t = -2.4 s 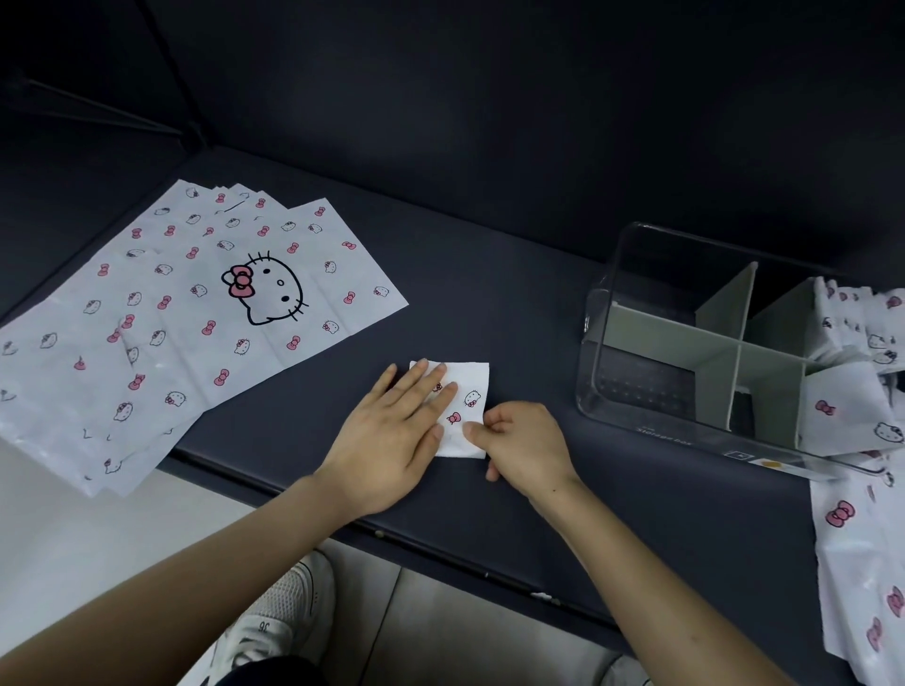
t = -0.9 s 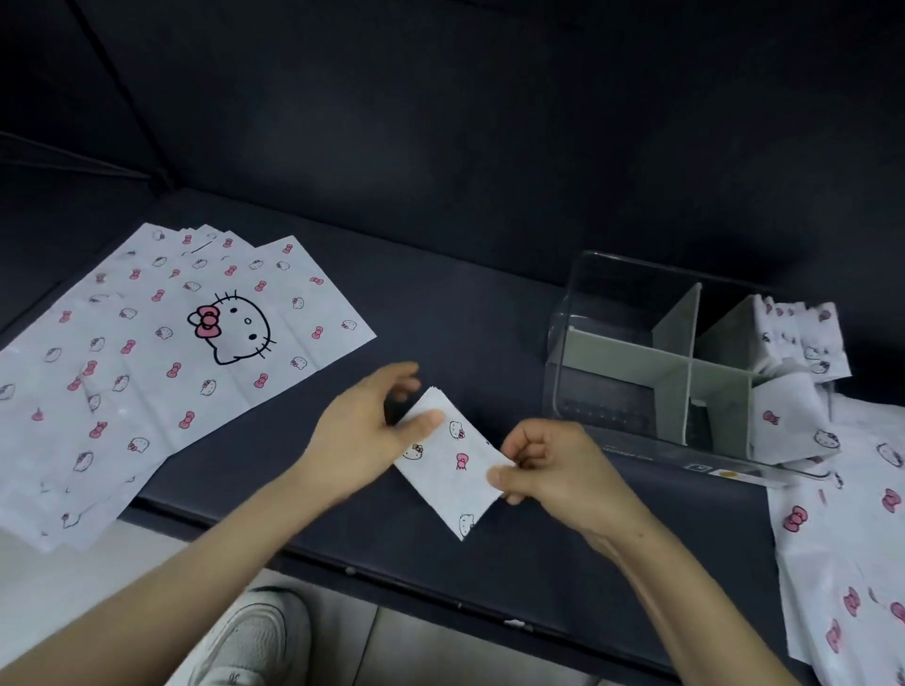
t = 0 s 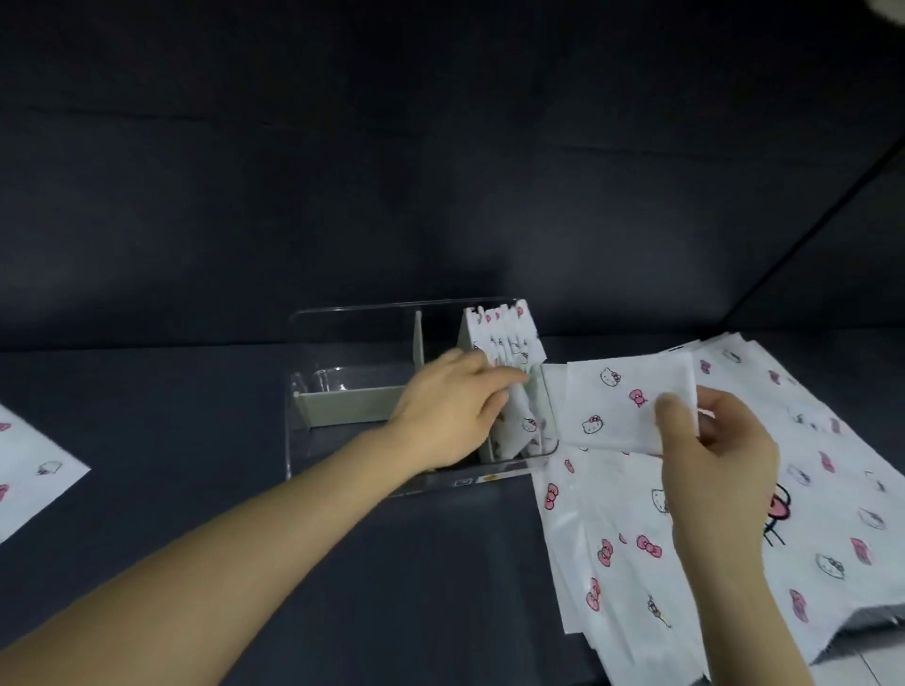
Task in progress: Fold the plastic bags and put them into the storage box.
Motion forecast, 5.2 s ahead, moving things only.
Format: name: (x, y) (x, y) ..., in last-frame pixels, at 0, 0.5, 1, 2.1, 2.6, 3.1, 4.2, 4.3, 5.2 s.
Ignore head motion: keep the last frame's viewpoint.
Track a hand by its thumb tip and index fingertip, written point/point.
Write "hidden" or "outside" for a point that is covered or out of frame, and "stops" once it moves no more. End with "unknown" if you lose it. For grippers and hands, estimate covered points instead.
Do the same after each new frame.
white Hello Kitty plastic bag: (629, 403) (514, 403) (492, 404) hidden hidden hidden hidden hidden hidden
white Hello Kitty plastic bag: (28, 470) (28, 470) (28, 470) (9, 550) (65, 575) (57, 540) (82, 564) (85, 560) (93, 550)
left hand: (502, 382)/(523, 361) (492, 397)/(500, 387) (460, 401)/(466, 364) (4, 628)/(39, 562) outside/(56, 630) outside/(14, 607) outside (3, 638)/(28, 601) (43, 611)/(55, 563)
right hand: (668, 395)/(655, 403) (511, 385)/(512, 406) (491, 409)/(485, 408) (96, 578)/(132, 533) (125, 609)/(153, 636) (83, 466)/(80, 508) (199, 496)/(205, 518) (196, 496)/(203, 521) (209, 493)/(208, 519)

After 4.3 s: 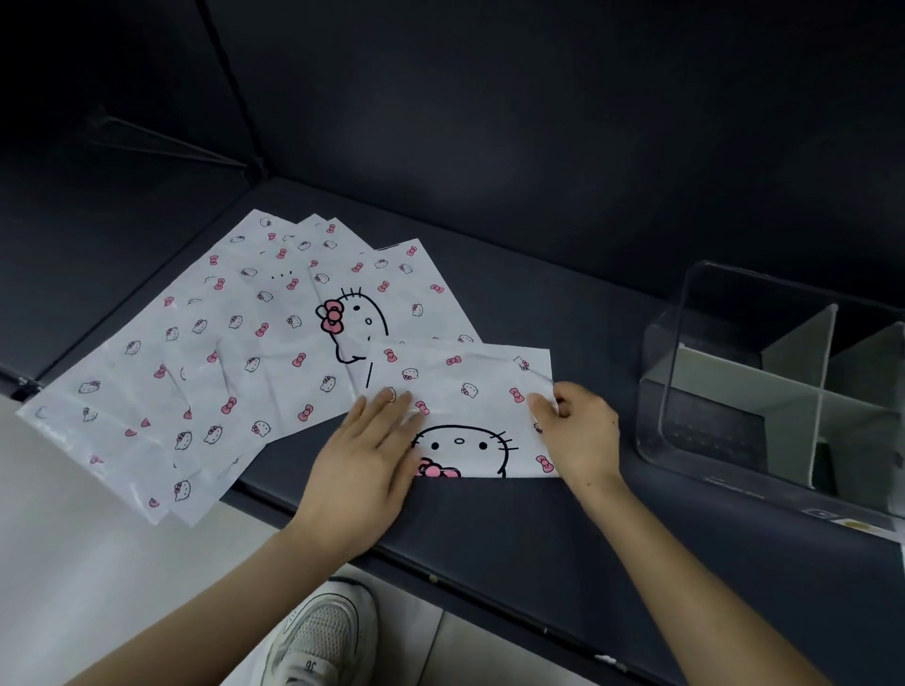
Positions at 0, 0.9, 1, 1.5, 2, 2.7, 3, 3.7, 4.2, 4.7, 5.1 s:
white Hello Kitty plastic bag: (460, 410) (465, 405) (465, 405) (462, 406) (462, 410) (465, 453) (470, 448) (478, 445) (476, 444) (485, 452) (481, 457)
left hand: (414, 441)/(412, 420) (437, 435)/(424, 399) (441, 439)/(426, 395) (451, 448)/(429, 385) (452, 454)/(430, 382) (395, 451)/(394, 440) (399, 407)/(372, 430) (440, 434)/(435, 396) (462, 452)/(442, 389) (461, 450)/(451, 386) (455, 463)/(486, 452)
right hand: (538, 397)/(554, 423) (546, 399)/(568, 426) (549, 401)/(567, 425) (516, 409)/(542, 386) (558, 467)/(565, 416) (547, 472)/(548, 493) (545, 442)/(542, 448) (555, 438)/(545, 445) (471, 459)/(474, 429) (570, 478)/(584, 438) (539, 477)/(548, 472)

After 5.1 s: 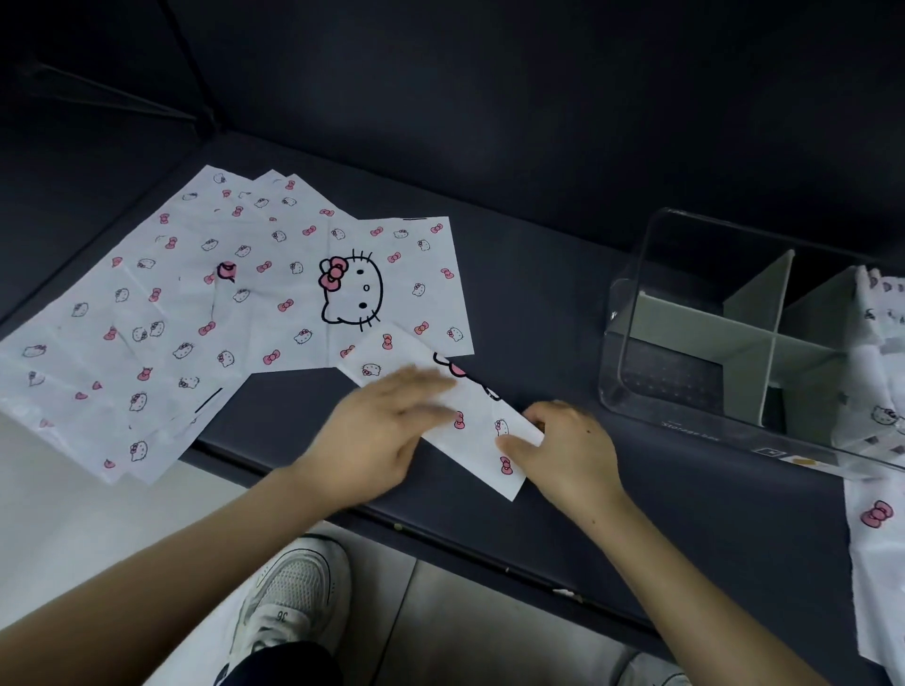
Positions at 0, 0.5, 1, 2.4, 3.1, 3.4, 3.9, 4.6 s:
white Hello Kitty plastic bag: (441, 407) (452, 401) (451, 383) (437, 410) (442, 409) (445, 410) (448, 406) outside
left hand: (419, 417)/(451, 406) (462, 433)/(479, 422) (432, 392)/(451, 422) (419, 436)/(413, 405) (443, 410)/(434, 380) (449, 414)/(431, 382) (454, 411)/(420, 346) (784, 360)/(808, 353)
right hand: (503, 428)/(513, 424) (498, 409)/(495, 424) (475, 399)/(466, 408) (469, 396)/(496, 438) (471, 421)/(497, 401) (501, 416)/(516, 401) (485, 423)/(485, 425) outside

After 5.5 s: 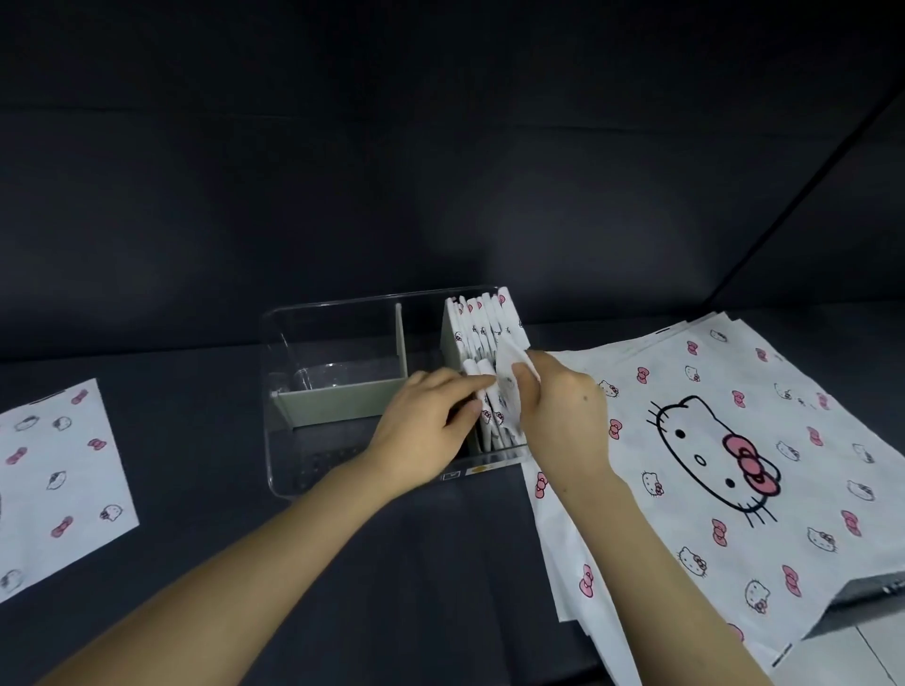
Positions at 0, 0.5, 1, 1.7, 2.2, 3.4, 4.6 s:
white Hello Kitty plastic bag: (515, 385) (495, 400) (470, 403) hidden hidden hidden hidden
white Hello Kitty plastic bag: (50, 481) (50, 481) outside (157, 532) (166, 531) (175, 559) (160, 551)
left hand: (477, 396)/(493, 368) (462, 400)/(471, 360) outside (28, 677)/(59, 606) outside (12, 638)/(47, 583) (57, 659)/(41, 563)
right hand: (518, 355)/(520, 359) (500, 379)/(500, 394) (109, 558)/(134, 531) (58, 626)/(90, 646) outside/(74, 476) (146, 495)/(165, 489) (156, 628)/(164, 568)

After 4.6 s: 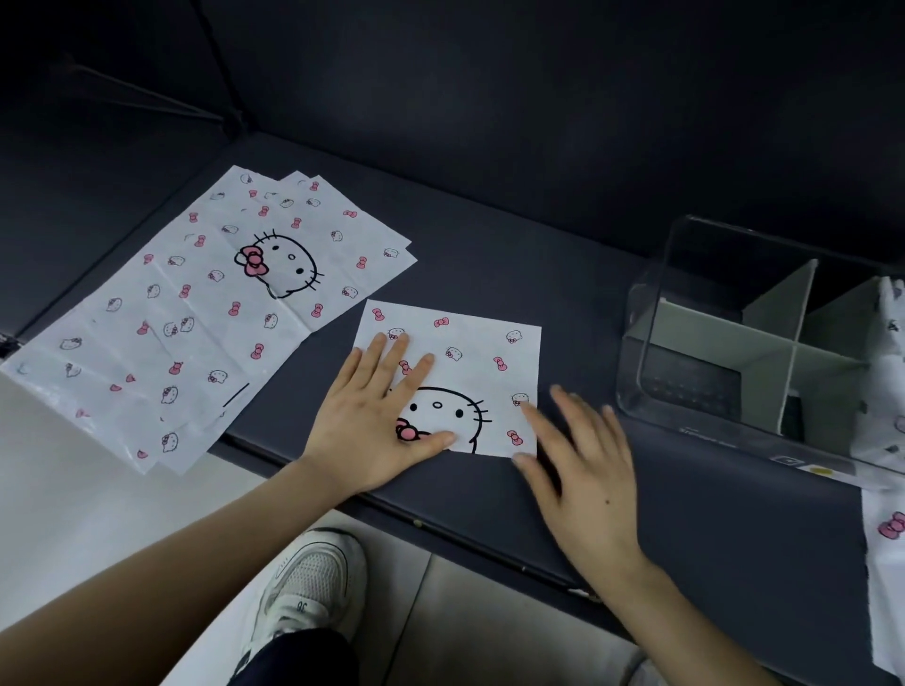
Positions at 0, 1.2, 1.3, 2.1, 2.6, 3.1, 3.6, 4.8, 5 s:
white Hello Kitty plastic bag: (445, 379) (445, 347) (445, 348) (447, 349) (451, 349) (459, 364) (461, 379) stops
left hand: (455, 426)/(428, 349) (373, 309)/(356, 317) (372, 309)/(355, 314) (444, 359)/(425, 308) (451, 365)/(425, 301) (449, 378)/(449, 310) (470, 449)/(500, 381) (442, 392)/(448, 371) (433, 397)/(443, 379)
right hand: (517, 444)/(524, 402) (524, 339)/(534, 369) (523, 339)/(530, 369) (520, 332)/(525, 353) (531, 363)/(527, 321) (506, 379)/(519, 347) (501, 426)/(508, 416) (493, 375)/(501, 395) (487, 372)/(501, 391)

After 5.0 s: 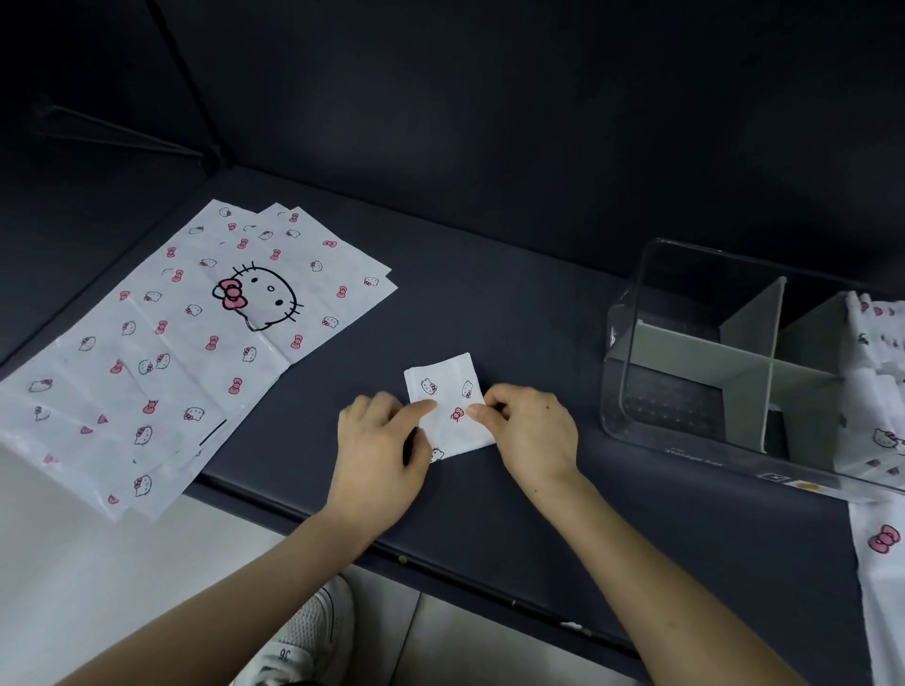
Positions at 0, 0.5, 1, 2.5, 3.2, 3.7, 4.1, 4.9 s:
white Hello Kitty plastic bag: (450, 407) (448, 408) (448, 405) outside outside (900, 420) outside hidden
left hand: (416, 426)/(427, 406) (442, 411)/(434, 384) (450, 423)/(431, 386) (897, 408)/(882, 389) outside/(892, 416) (902, 437)/(875, 394) (742, 406)/(726, 379) (306, 358)/(286, 325)
right hand: (471, 398)/(486, 416) (464, 390)/(490, 395) (493, 413)/(519, 394) outside outside outside/(884, 423) outside/(903, 393) (469, 398)/(478, 379)

